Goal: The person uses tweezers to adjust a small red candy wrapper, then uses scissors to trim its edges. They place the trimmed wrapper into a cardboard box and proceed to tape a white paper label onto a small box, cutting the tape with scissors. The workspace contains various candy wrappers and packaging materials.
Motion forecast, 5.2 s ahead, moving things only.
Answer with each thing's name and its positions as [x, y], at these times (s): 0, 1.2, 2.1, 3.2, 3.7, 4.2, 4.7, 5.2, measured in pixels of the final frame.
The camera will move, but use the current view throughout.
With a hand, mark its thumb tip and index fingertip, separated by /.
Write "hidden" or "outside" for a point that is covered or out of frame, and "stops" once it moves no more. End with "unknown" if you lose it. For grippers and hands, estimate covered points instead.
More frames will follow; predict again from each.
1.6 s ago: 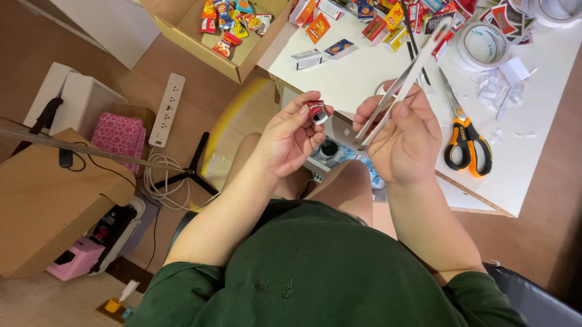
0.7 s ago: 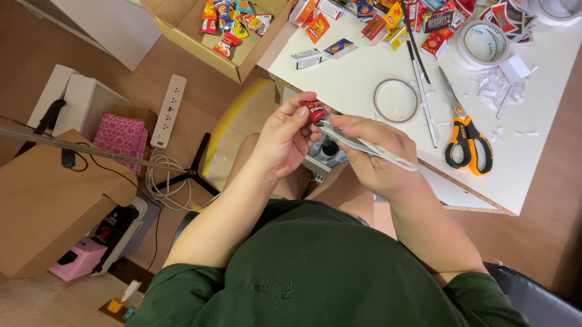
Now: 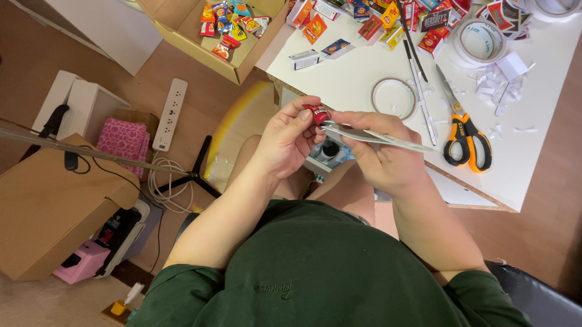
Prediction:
long white tweezers: [375, 138] [380, 134] [357, 138] [344, 166] [375, 150] [393, 123] [394, 171] [390, 172]
right hand: [340, 133]/[351, 125] [357, 132]/[379, 117] [340, 123]/[339, 122] [323, 142]/[333, 142] [346, 143]/[363, 134] [368, 126]/[383, 115] [370, 149]/[368, 152] [365, 148]/[364, 152]

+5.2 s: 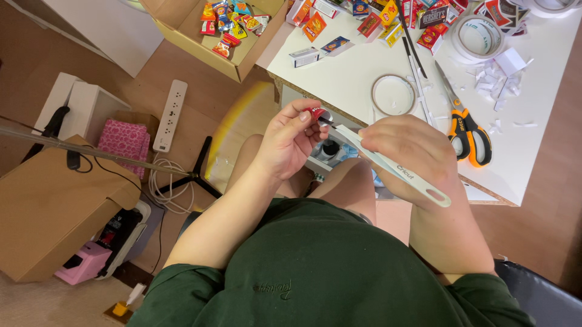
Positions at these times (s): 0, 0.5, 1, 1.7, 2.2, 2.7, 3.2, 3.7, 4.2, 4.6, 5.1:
long white tweezers: [389, 164] [356, 163] [376, 150] [365, 155] [362, 162] [359, 157] [373, 147] [363, 154] [377, 137] [360, 152] [366, 159]
right hand: [364, 141]/[363, 145] [346, 141]/[342, 139] [356, 134]/[352, 128] [346, 133]/[343, 132] [339, 140]/[335, 139] [335, 133]/[342, 131] [342, 130]/[345, 127] [340, 133]/[346, 129] [346, 126]/[350, 124] [334, 131]/[334, 128] [345, 138]/[336, 141]

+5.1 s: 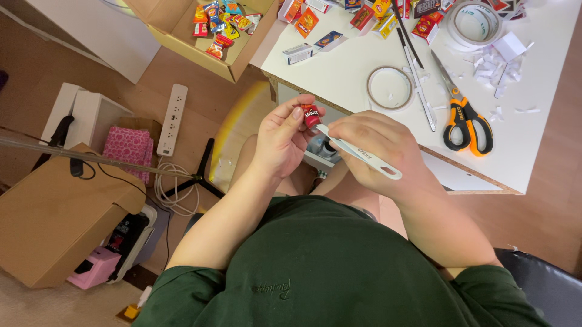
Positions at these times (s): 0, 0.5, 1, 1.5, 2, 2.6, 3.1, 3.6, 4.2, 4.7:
long white tweezers: [359, 153] [356, 149] [352, 145] [357, 141] [376, 144] [367, 163] [371, 157] [365, 148] [346, 163] [341, 166]
left hand: [300, 111]/[311, 99] [301, 108]/[310, 98] [299, 107]/[308, 98] [304, 109]/[311, 102] [296, 108]/[314, 105] [302, 113]/[317, 102] [302, 117]/[320, 112] [301, 114]/[324, 111] [299, 114]/[321, 108] [301, 116]/[318, 110]
right hand: [338, 132]/[329, 136] [337, 131]/[330, 135] [334, 127]/[330, 126] [336, 131]/[334, 129] [355, 144]/[373, 131] [333, 144]/[343, 136] [333, 142]/[344, 136] [329, 133]/[340, 124] [323, 144]/[327, 134] [314, 144]/[323, 137]

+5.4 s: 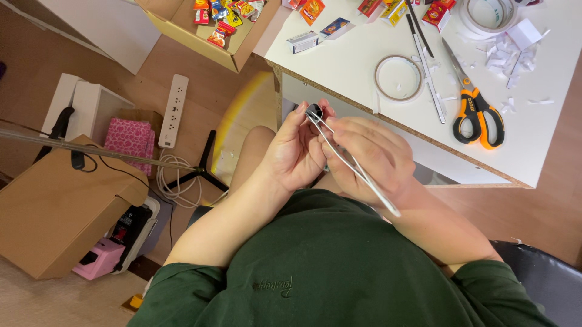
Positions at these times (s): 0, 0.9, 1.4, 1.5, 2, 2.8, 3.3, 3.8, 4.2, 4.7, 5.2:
long white tweezers: [353, 164] [365, 159] [361, 155] [358, 156] [368, 150] [370, 150] [388, 148] [389, 143] [392, 136] [399, 133] [506, 55]
left hand: [304, 105]/[325, 102] [301, 107]/[317, 104] [303, 109]/[321, 106] [302, 108]/[320, 105] [306, 112]/[322, 108] [305, 113]/[321, 110] [300, 108]/[314, 104] [304, 109]/[311, 99] [306, 111]/[311, 99] [303, 109]/[307, 99] [304, 107]/[305, 99]
right hand: [325, 146]/[334, 134] [330, 141]/[342, 133] [326, 137]/[337, 128] [325, 139]/[337, 130] [325, 134]/[339, 128] [328, 136]/[343, 128] [350, 132]/[366, 131] [345, 132]/[364, 125] [355, 131]/[370, 124] [359, 125]/[373, 121] [471, 58]/[472, 56]

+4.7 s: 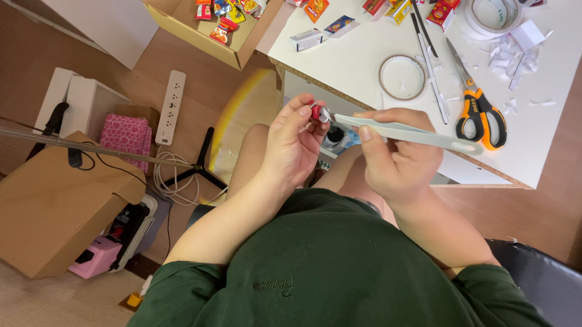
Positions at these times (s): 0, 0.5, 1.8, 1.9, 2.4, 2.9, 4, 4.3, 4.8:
small red snack wrapper: [320, 113] [318, 107] [333, 114] [334, 116] [340, 125] [340, 118] [347, 130] [347, 140] [340, 136]
long white tweezers: [406, 134] [512, 55] [443, 67] stops
left hand: [307, 107]/[310, 97] [307, 105]/[308, 98] [320, 108]/[331, 105] [319, 110]/[330, 106] [326, 114]/[338, 111] [343, 121]/[338, 106] [344, 125]/[344, 124] [344, 129]/[341, 134] [336, 132]/[346, 134]
right hand: [366, 125]/[379, 121] [477, 59]/[477, 56] [333, 128]/[340, 99] [334, 123]/[338, 99] [334, 127]/[340, 108] [346, 120]/[342, 110] [348, 130]/[354, 127] [346, 136]/[353, 137] [353, 125]/[354, 128]

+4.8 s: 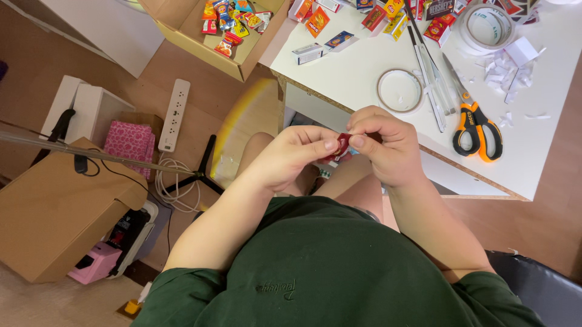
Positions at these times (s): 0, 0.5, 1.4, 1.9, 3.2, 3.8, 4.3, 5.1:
small red snack wrapper: [339, 146] [343, 146] [338, 141] [332, 137] [336, 138] [342, 140] [361, 134] [353, 125]
orange and black scissors: [469, 109] [469, 109] [469, 109] [469, 109] [469, 109] [469, 109] [471, 105] [444, 96]
left hand: [335, 142]/[345, 144] [338, 143]/[348, 152] [346, 158]/[342, 123] [337, 140]/[337, 137] [339, 141]/[336, 129] [345, 144]/[343, 132] [361, 141]/[360, 128] [356, 134]/[352, 117]
right hand: [352, 136]/[353, 138] [351, 135]/[351, 137] [351, 139]/[360, 121] [348, 143]/[357, 123] [357, 137]/[361, 116] [360, 130]/[364, 122] [479, 136]/[482, 120] [421, 136]/[451, 102]

